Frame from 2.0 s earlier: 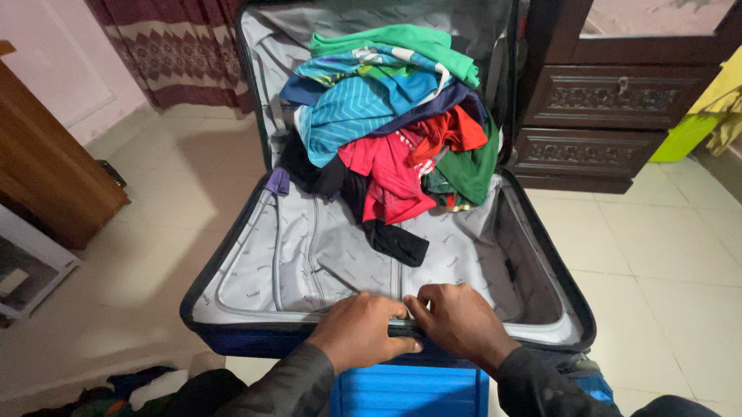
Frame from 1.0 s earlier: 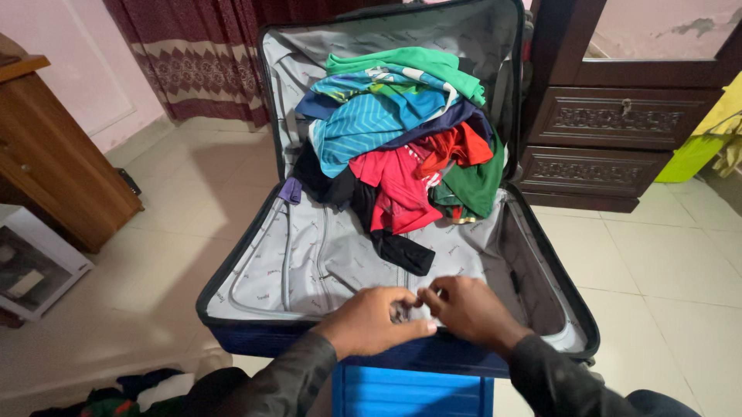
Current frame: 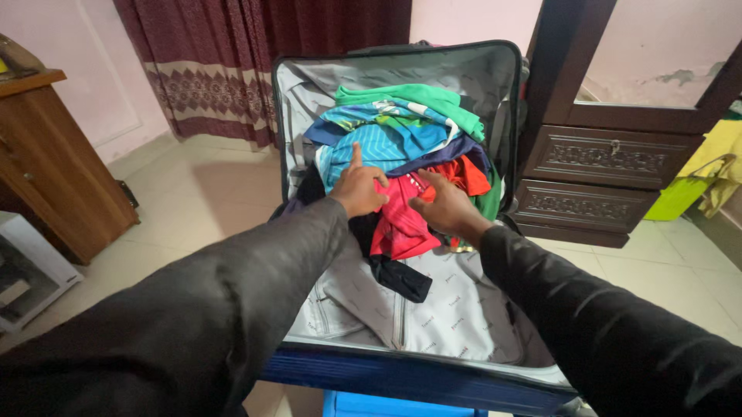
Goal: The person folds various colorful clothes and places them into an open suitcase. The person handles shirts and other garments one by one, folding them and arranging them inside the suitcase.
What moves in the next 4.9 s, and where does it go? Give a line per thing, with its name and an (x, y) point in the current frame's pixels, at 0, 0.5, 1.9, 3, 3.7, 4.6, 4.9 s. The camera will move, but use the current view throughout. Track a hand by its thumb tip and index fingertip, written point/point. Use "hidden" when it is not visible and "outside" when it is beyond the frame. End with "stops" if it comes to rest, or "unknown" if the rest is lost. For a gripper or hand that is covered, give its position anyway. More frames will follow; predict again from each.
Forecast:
blue and lime green striped jersey: (380, 139) (379, 143) (424, 273) (290, 199) (291, 245) (309, 267) (310, 271)
mint green shirt with red trim: (420, 102) (420, 102) hidden (427, 275) (398, 263) (453, 152) (454, 151)
navy jersey with yellow and red print: (454, 152) (454, 152) (454, 152) (454, 152) (454, 152) (437, 268) (437, 253)
left hand: (386, 202)/(384, 187) (362, 189)/(356, 182) (386, 241)/(381, 237) (249, 167)/(235, 156) (286, 212)/(280, 206) (298, 228)/(300, 227) (302, 233)/(304, 231)
right hand: (411, 201)/(424, 169) (425, 216)/(425, 208) (444, 167)/(433, 183) (442, 250)/(453, 233) (434, 285)/(447, 268) (445, 190)/(471, 164) (403, 308)/(427, 283)

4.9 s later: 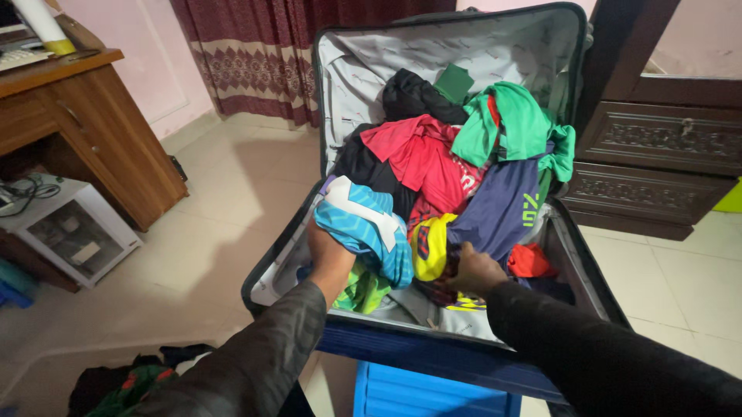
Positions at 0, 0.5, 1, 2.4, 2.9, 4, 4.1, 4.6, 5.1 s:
blue and lime green striped jersey: (364, 235) (370, 253) (357, 251) (362, 295) (365, 286) (373, 288) (376, 285) (408, 267) (440, 258)
gray suitcase divider flap: (435, 316) (435, 316) (454, 312) (440, 168) (445, 221) (417, 249) (422, 250) hidden hidden
left hand: (350, 201)/(352, 200) (342, 216)/(339, 218) (316, 222)/(325, 231) (333, 311)/(314, 275) (339, 269)/(338, 250) (343, 262)/(347, 266) (350, 260)/(351, 265) (388, 250)/(388, 230) (401, 210)/(389, 207)
right hand: (442, 283)/(467, 261) (473, 178)/(484, 174) (447, 298)/(447, 302) (469, 150)/(473, 139) (468, 200)/(465, 179) (432, 274)/(434, 273) (436, 278)/(436, 276) (431, 225)/(412, 236) (484, 202)/(484, 192)

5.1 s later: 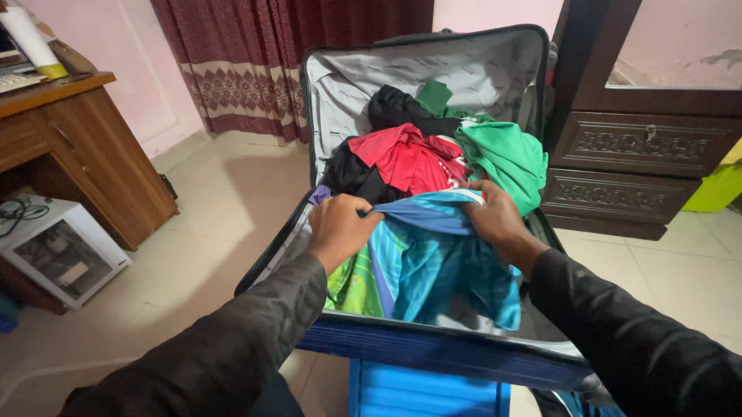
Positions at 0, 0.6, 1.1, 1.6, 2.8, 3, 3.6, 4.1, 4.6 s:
blue and lime green striped jersey: (420, 257) (422, 258) (431, 238) (422, 254) (410, 272) (405, 269) (421, 276) stops
left hand: (381, 213)/(370, 212) (405, 229)/(389, 218) (361, 189)/(346, 182) (355, 159)/(363, 161) (380, 231)/(391, 224) (378, 244)/(387, 219) (396, 237)/(392, 232) (397, 249)/(380, 255) (397, 229)/(402, 229)
right hand: (458, 204)/(457, 195) (444, 194)/(437, 197) (468, 186)/(475, 177) (442, 211)/(453, 208) (409, 232)/(402, 222) (410, 226)/(403, 237) (430, 220)/(423, 216) (438, 219)/(434, 222) (439, 211)/(440, 219)

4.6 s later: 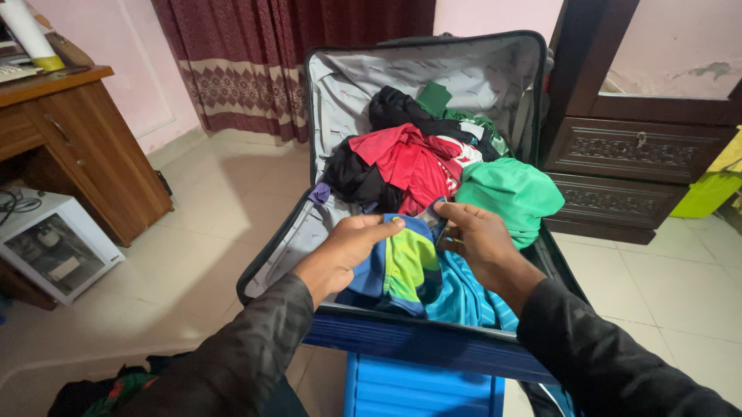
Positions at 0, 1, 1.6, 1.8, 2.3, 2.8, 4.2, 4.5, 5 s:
blue and lime green striped jersey: (420, 272) (434, 279) (438, 283) (438, 284) (438, 285) (434, 288) (437, 288) (439, 291) (438, 264)
left hand: (399, 225)/(403, 226) (423, 239)/(425, 223) (424, 244)/(424, 234) (423, 241)/(423, 233) (422, 238)/(424, 217) (426, 241)/(429, 219) (432, 241)/(427, 233) (432, 241)/(434, 229) (396, 236)/(389, 224)
right hand: (441, 208)/(441, 217) (441, 232)/(435, 231) (437, 241)/(430, 241) (436, 240)/(431, 243) (434, 242)/(430, 239) (437, 243)/(433, 243) (440, 239)/(440, 239) (440, 233)/(445, 231) (468, 202)/(464, 209)

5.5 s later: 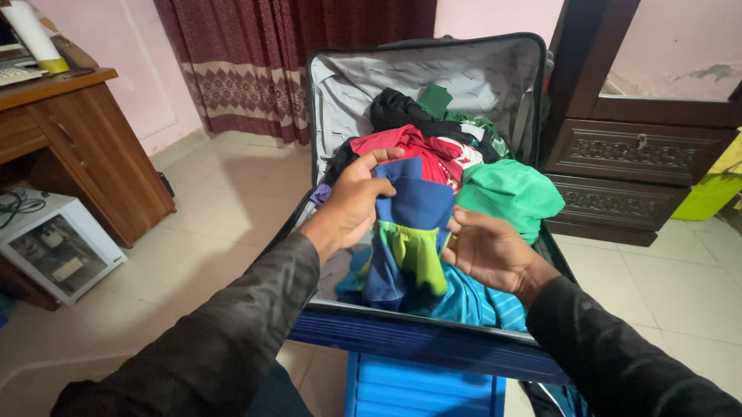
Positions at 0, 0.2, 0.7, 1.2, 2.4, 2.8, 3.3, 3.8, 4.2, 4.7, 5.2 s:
blue and lime green striped jersey: (417, 249) (419, 249) (421, 248) (411, 233) (427, 248) (448, 193) (465, 191) (436, 179) (437, 280) (405, 293) (392, 293)
left hand: (394, 191)/(404, 155) (391, 189)/(409, 152) (400, 216)/(394, 174) (339, 173)/(340, 179) (398, 155)/(406, 163) (379, 193)/(408, 225) (425, 211)/(445, 214) (339, 202)/(339, 178) (344, 275)/(348, 250) (317, 313)/(334, 282) (301, 301)/(306, 291)
right hand: (457, 211)/(439, 209) (451, 229)/(446, 197) (434, 208)/(426, 210) (445, 189)/(452, 210) (427, 201)/(420, 194) (474, 133)/(448, 108) (523, 101)/(516, 91) (551, 144)/(547, 140) (541, 262)/(543, 261) (490, 327)/(475, 276) (480, 322)/(489, 310)

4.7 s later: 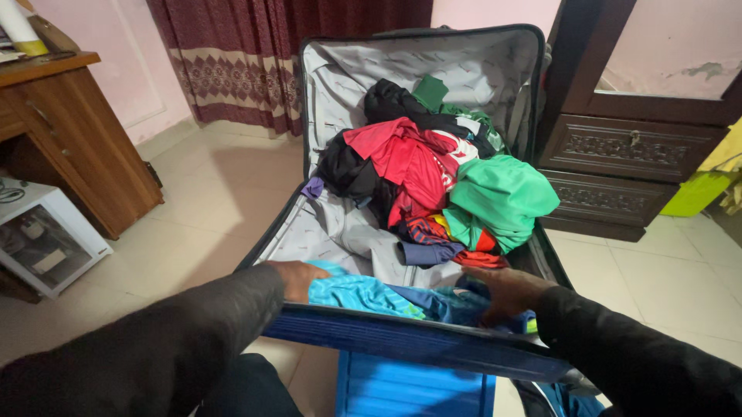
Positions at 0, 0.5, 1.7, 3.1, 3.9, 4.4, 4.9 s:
blue and lime green striped jersey: (406, 299) (392, 297) (478, 310) stops
mint green shirt with red trim: (501, 202) (501, 202) (501, 202) (447, 225) (436, 229) (417, 213) (438, 199)
gray suitcase divider flap: (383, 253) (383, 253) (434, 242) (471, 275) stops
left hand: (310, 311)/(327, 278) (293, 298)/(298, 287) (394, 247)/(394, 229) (417, 186)/(436, 209) (397, 142)/(416, 152) (388, 177)/(395, 155) (388, 252)/(382, 229)
right hand: (485, 324)/(470, 272) (475, 319)/(484, 306) (475, 262)/(487, 274) (452, 195)/(451, 183) (461, 217)/(435, 233) (482, 170)/(460, 170) (515, 144)/(517, 131)

